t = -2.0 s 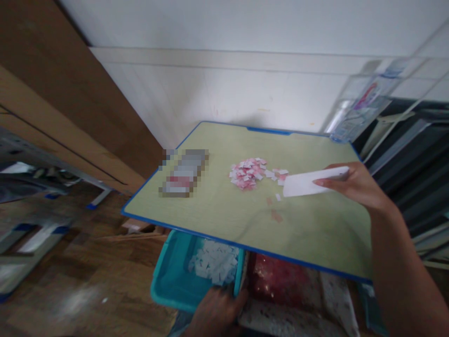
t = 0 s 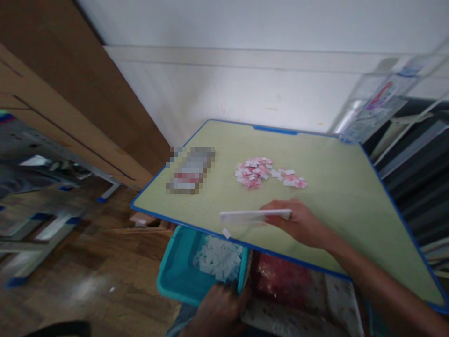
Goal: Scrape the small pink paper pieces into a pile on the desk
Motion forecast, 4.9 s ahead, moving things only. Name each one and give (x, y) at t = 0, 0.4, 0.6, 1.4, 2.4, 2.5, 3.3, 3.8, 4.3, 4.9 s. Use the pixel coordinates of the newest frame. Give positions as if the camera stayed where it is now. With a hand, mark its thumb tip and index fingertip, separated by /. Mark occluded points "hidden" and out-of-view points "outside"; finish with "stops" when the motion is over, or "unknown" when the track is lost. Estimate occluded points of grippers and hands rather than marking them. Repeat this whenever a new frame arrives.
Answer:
white plastic scraper: (254, 216) (249, 223) (270, 200) (282, 184) (289, 217) (294, 200) (299, 232) (310, 271) (344, 183) (323, 180)
left hand: (244, 320)/(247, 296) (244, 319)/(248, 294) (244, 321)/(247, 296) (245, 322)/(247, 297) (243, 320)/(247, 294) (242, 320)/(247, 293) (245, 320)/(248, 295) (245, 319)/(249, 293) (242, 320)/(246, 300) (233, 324)/(244, 295)
right hand: (266, 221)/(258, 222) (263, 225)/(255, 224) (283, 205)/(276, 198) (291, 188)/(287, 184) (302, 212)/(301, 210) (304, 203)/(301, 199) (308, 235)/(307, 236) (323, 279)/(308, 271) (353, 193)/(354, 188) (333, 181)/(331, 181)

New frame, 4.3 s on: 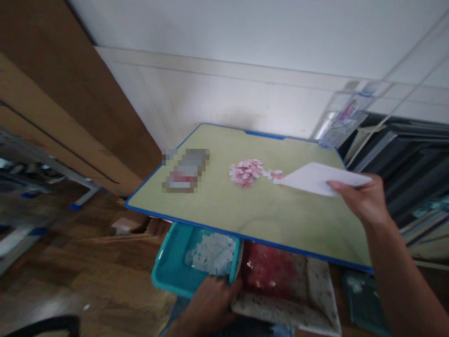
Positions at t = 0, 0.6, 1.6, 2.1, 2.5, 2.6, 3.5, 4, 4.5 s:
white plastic scraper: (320, 179) (304, 178) (299, 194) (300, 192) (303, 196) (294, 201) (260, 203) (256, 212) (284, 185)
left hand: (235, 309)/(239, 291) (227, 316)/(237, 289) (232, 312)/(237, 291) stops
right hand: (327, 187)/(328, 183) (312, 178)/(311, 178) (308, 195)/(308, 197) (307, 194)/(308, 195) (311, 195)/(312, 196) (301, 202)/(299, 202) (268, 205)/(267, 210) (262, 212)/(264, 218) (291, 189)/(289, 187)

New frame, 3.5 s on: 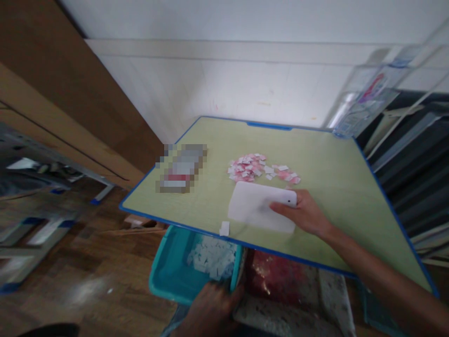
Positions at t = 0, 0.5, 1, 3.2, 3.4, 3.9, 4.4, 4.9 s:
white plastic scraper: (262, 206) (256, 216) (290, 184) (318, 188) (310, 182) (282, 190) (287, 215) (299, 235)
left hand: (236, 319)/(238, 298) (237, 318)/(239, 298) (235, 318)/(240, 296) (235, 317)/(241, 291) stops
right hand: (270, 208)/(270, 213) (263, 216)/(266, 223) (298, 189)/(296, 187) (328, 189)/(327, 187) (317, 184)/(316, 184) (291, 194)/(287, 192) (297, 217)/(295, 216) (310, 242)/(316, 250)

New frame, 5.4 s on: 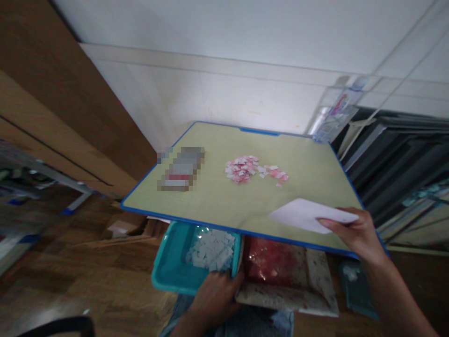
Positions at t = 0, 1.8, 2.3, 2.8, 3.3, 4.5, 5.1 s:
white plastic scraper: (309, 216) (275, 151) (259, 167) (277, 168) (272, 172) (262, 183) (270, 192)
pile of pink and white paper pieces: (243, 168) (243, 168) (246, 178) (251, 182) (249, 182) (246, 176) (245, 176)
right hand: (316, 222)/(314, 224) (277, 152)/(278, 158) (267, 166)/(264, 165) (284, 172)/(283, 177) (277, 176)/(278, 183) (270, 188)/(263, 185) (277, 192)/(266, 189)

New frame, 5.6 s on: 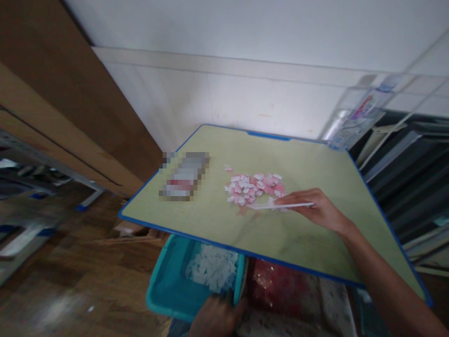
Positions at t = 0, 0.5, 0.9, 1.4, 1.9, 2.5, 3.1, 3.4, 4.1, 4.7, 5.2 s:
white plastic scraper: (282, 206) (288, 208) (290, 209) (293, 205) (284, 206) (270, 209) (272, 208) (263, 212) (277, 214) (279, 205) (281, 209)
right hand: (291, 209)/(277, 205) (299, 210)/(285, 207) (300, 211)/(286, 207) (299, 207)/(285, 204) (295, 210)/(281, 207) (284, 214)/(269, 209) (281, 210)/(267, 206) (277, 217)/(261, 213) (284, 218)/(270, 214) (287, 211)/(275, 205) (291, 211)/(277, 208)

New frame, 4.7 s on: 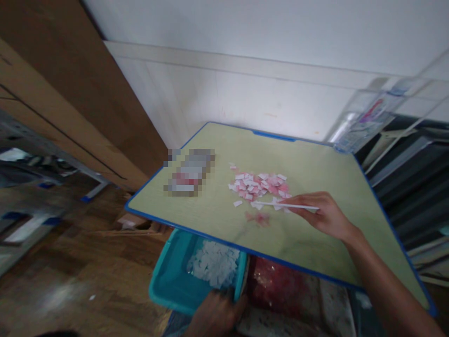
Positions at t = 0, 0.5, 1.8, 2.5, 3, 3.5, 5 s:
white plastic scraper: (284, 205) (285, 209) (296, 213) (289, 212) (301, 204) (298, 209) (271, 214)
right hand: (292, 211)/(280, 205) (296, 212)/(282, 207) (302, 218)/(289, 213) (299, 216)/(285, 213) (304, 213)/(294, 209) (304, 214)/(292, 210) (277, 220)/(264, 217)

